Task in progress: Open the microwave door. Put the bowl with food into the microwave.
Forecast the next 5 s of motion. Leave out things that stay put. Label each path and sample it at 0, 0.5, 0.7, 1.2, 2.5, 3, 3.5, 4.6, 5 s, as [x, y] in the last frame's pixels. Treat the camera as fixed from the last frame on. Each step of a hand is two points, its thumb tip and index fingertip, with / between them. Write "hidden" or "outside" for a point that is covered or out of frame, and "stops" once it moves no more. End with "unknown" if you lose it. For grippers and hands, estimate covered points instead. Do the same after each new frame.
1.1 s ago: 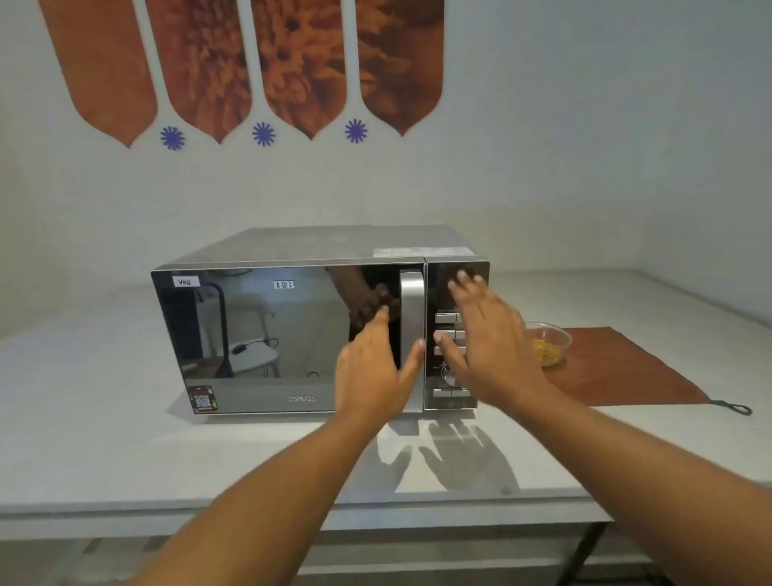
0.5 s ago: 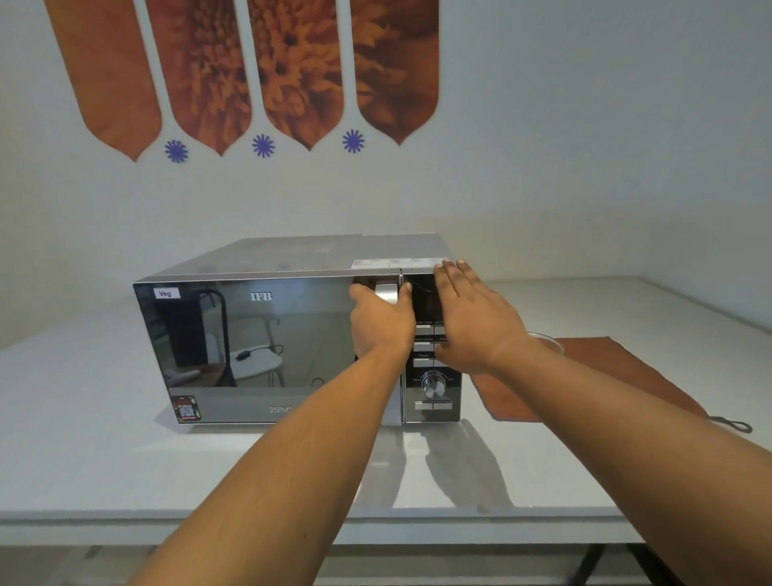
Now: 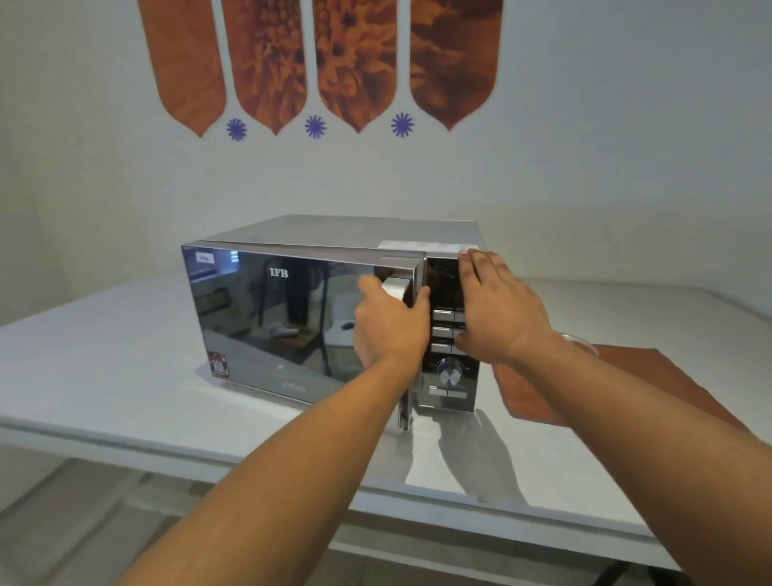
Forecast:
mirrored microwave door: [296, 329] [247, 371] [217, 380] [200, 384] [121, 387] stops
glass bowl with yellow food: [579, 346] [579, 346] [579, 346] [579, 346] [563, 355] [553, 397] [412, 425] [336, 308] [339, 312]
left hand: [422, 285]/[383, 285] [204, 336]/[218, 369] [32, 355]/[79, 402] outside [501, 454]/[486, 424] [486, 469]/[480, 420] [398, 458]/[399, 363] [345, 322]/[320, 289] [349, 324]/[327, 293]
right hand: [453, 332]/[463, 247] [450, 335]/[465, 252] [447, 336]/[462, 251] [444, 334]/[468, 250] [556, 371]/[574, 359] [566, 416]/[580, 422] [436, 547]/[446, 502] [357, 305]/[340, 298] [362, 308]/[353, 307]

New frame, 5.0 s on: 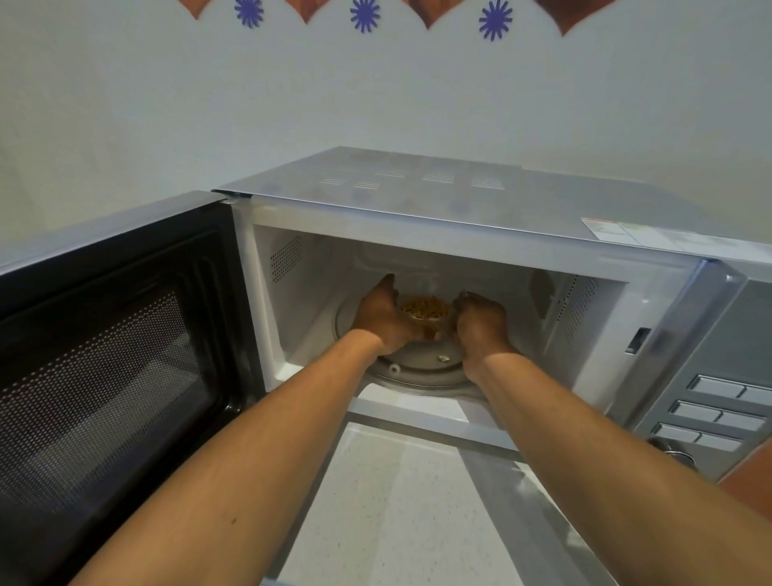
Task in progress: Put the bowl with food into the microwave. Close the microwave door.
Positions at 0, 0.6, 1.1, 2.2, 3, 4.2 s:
mirrored microwave door: [103, 381] [103, 381] [103, 381] [130, 380] [365, 419] [393, 321]
left hand: [446, 334]/[401, 276] [440, 341]/[400, 292] [461, 465]/[417, 391] unknown
right hand: [458, 306]/[451, 306] [463, 295]/[459, 298] [473, 439]/[483, 397] outside outside [690, 385]/outside

